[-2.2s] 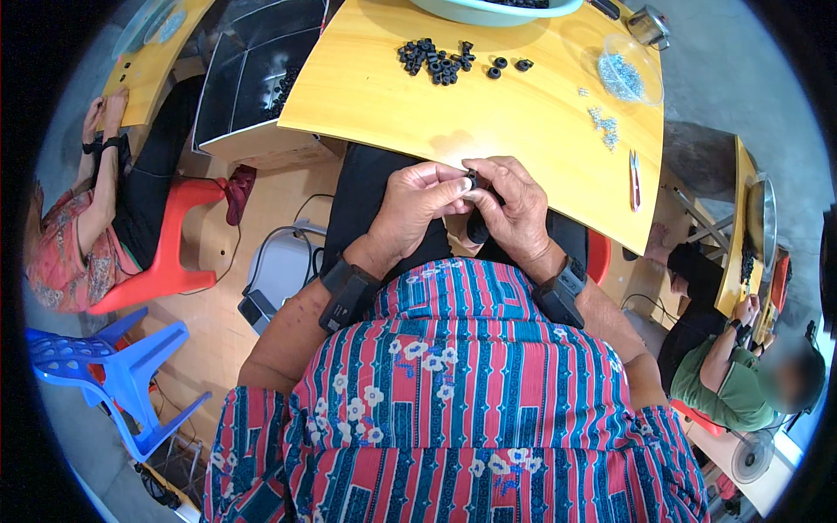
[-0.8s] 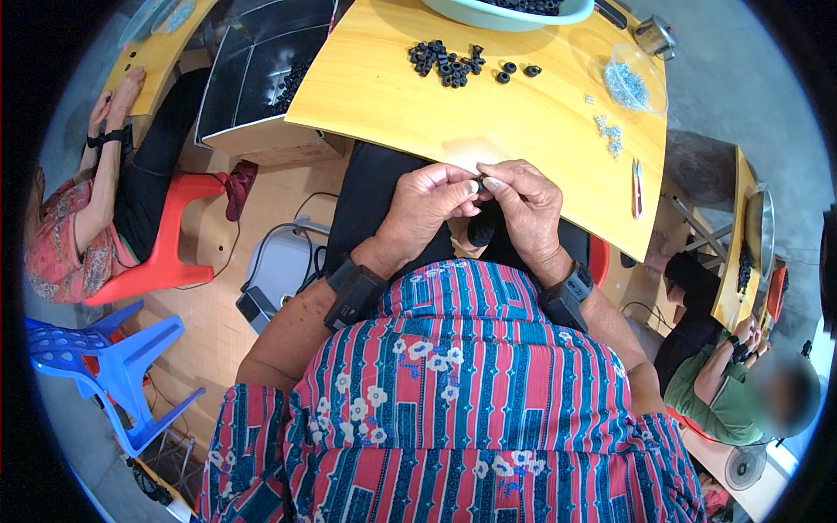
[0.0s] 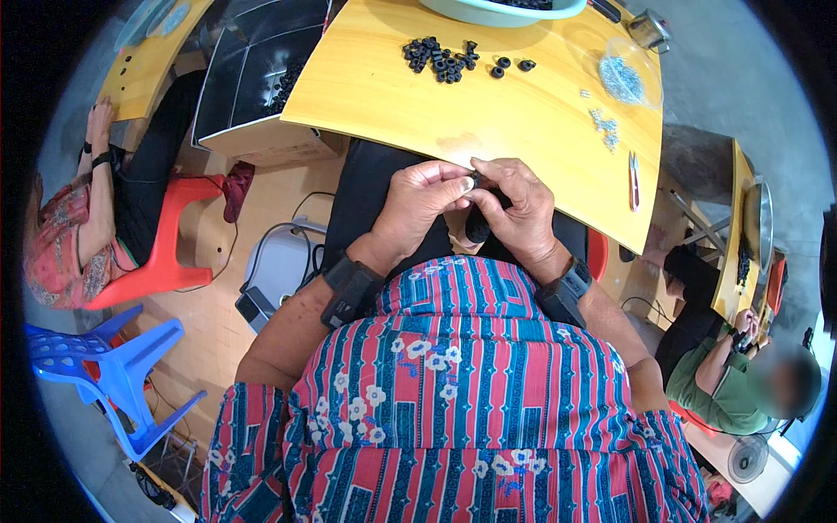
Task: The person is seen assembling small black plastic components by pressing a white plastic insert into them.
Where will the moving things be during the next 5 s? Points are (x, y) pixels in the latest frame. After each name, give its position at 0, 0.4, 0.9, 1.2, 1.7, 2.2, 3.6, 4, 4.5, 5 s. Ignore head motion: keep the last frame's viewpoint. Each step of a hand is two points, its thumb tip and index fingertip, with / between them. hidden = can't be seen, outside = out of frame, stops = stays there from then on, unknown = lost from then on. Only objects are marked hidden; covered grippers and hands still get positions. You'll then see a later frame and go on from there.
right hand: (474, 193)/(478, 164) (475, 190)/(479, 160) (475, 189)/(478, 159) (475, 190)/(478, 159) (486, 181)/(479, 166) stops

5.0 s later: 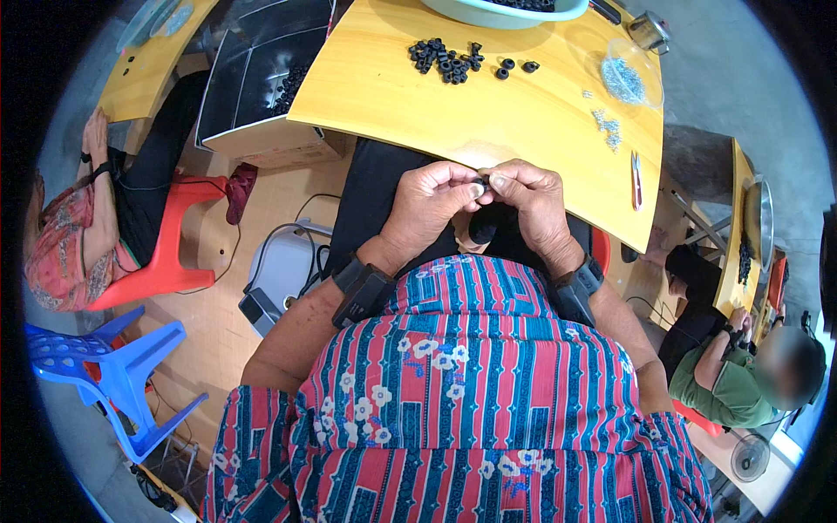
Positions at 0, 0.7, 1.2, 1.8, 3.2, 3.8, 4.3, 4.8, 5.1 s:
left hand: (474, 187)/(483, 179) (475, 190)/(480, 181) (479, 194)/(482, 183) (479, 198)/(487, 173) (487, 203)/(490, 172) (488, 204)/(492, 174) (490, 202)/(495, 176) (479, 199)/(488, 171) (476, 191)/(483, 178)
right hand: (494, 180)/(484, 179) (496, 179)/(486, 181) (501, 181)/(482, 194) (490, 191)/(475, 182) (483, 202)/(478, 174) (484, 204)/(479, 179) (480, 204)/(478, 179) (492, 179)/(480, 188) (497, 176)/(486, 197)

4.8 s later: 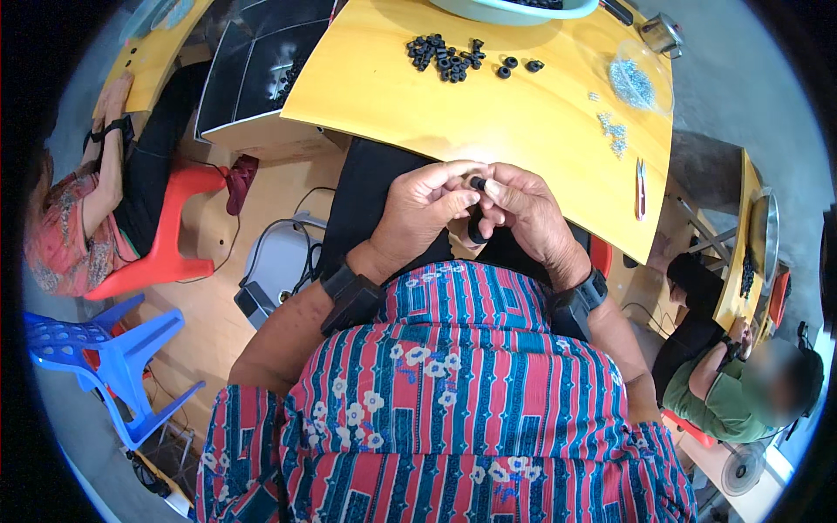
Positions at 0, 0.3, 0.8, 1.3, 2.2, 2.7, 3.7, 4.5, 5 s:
right hand: (488, 180)/(476, 190) (493, 177)/(481, 199) (491, 176)/(482, 201) (487, 180)/(479, 172) (490, 181)/(485, 173) (491, 182)/(487, 179) stops

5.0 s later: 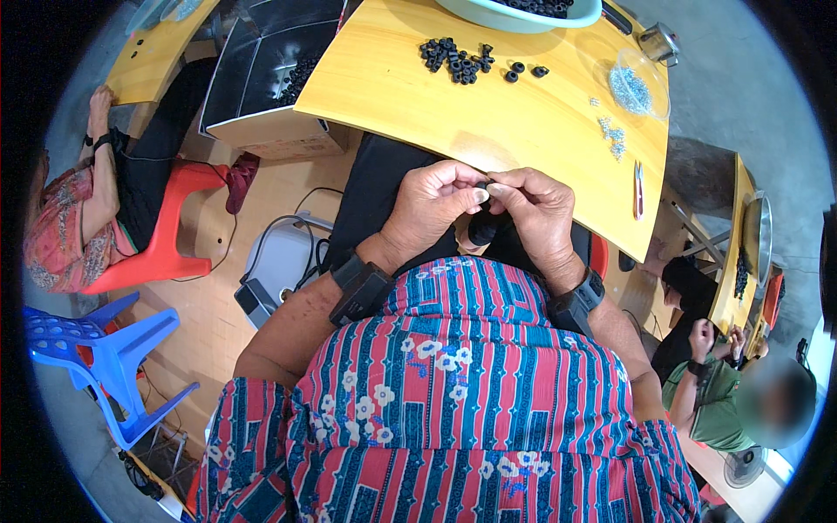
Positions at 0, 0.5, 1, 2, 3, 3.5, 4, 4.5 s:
left hand: (481, 196)/(485, 184) (482, 197)/(487, 185) (482, 199)/(487, 187) (477, 184)/(487, 165) (491, 211)/(498, 177) (491, 211)/(498, 180) (486, 210)/(494, 185) (489, 200)/(495, 179)
right hand: (496, 188)/(492, 181) (500, 183)/(492, 184) (505, 184)/(487, 191) (487, 196)/(483, 178) (486, 206)/(484, 178) (485, 208)/(483, 180) stops

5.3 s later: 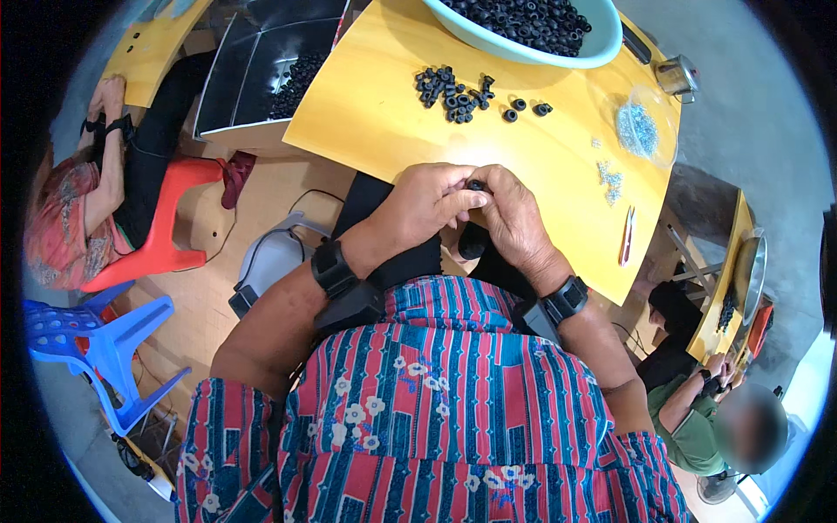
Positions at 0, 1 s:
small black plastic cap: (475, 187) (542, 198)
right hand: (478, 190)/(477, 176) (561, 199)/(530, 199)

